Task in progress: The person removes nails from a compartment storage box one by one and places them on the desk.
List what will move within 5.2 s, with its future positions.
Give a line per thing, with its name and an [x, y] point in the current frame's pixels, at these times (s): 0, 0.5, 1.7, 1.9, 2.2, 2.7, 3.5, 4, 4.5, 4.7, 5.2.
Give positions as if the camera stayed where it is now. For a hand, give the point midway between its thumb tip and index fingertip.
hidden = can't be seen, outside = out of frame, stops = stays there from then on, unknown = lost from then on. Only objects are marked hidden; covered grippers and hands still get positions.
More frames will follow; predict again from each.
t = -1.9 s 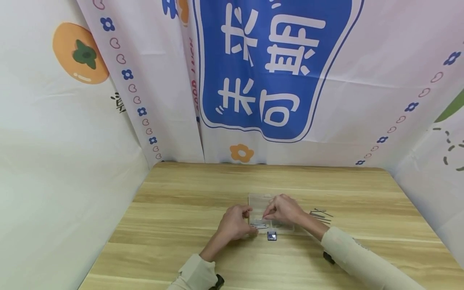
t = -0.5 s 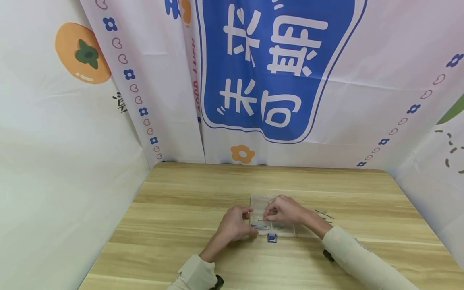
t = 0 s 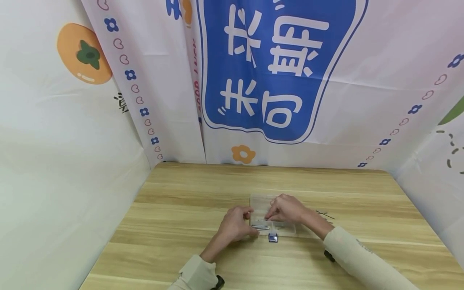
short metal nail: [262, 221] [263, 220] [263, 218] [263, 219] [263, 220] [265, 219] [264, 218] [264, 220] [265, 220] [270, 219] [274, 217]
right hand: [261, 219] [260, 220] [261, 219] [261, 219] [261, 219] [262, 219] [262, 218] [263, 219] [264, 216] [269, 215] [270, 216]

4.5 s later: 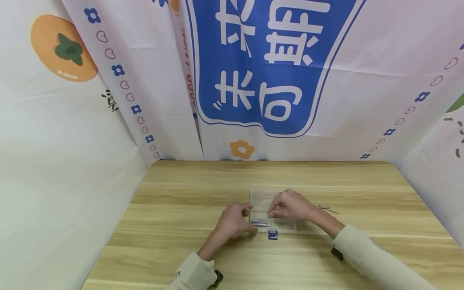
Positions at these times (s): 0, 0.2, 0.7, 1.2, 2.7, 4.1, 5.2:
short metal nail: [265, 218] [271, 217] [275, 215] [279, 216] [277, 216] [278, 216] hidden

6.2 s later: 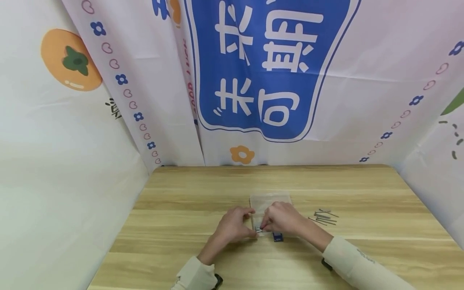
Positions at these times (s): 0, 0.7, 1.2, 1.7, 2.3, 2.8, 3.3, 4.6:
long metal nail: [262, 229] [262, 228] [262, 226] [292, 207] [324, 212] stops
right hand: [256, 230] [255, 229] [255, 225] [285, 208] [318, 214] [313, 212] [290, 209] [258, 222]

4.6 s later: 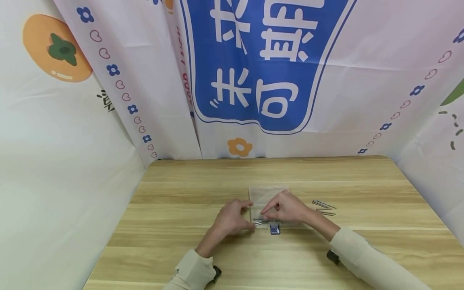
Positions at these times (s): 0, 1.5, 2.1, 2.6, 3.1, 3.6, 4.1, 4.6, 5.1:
long metal nail: [261, 221] [260, 222] [261, 223] [262, 218] [286, 204] [314, 206] [321, 209] [319, 211] hidden
right hand: [256, 216] [251, 223] [252, 224] [252, 218] [275, 206] [302, 208] [310, 212] [305, 211] [287, 209]

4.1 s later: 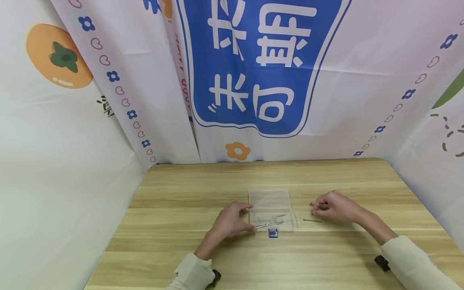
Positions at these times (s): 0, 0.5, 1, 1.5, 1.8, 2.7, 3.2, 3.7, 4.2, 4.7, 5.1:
right hand: [307, 214] [303, 213] [285, 211] [267, 212] [259, 216] [253, 221] [251, 224] stops

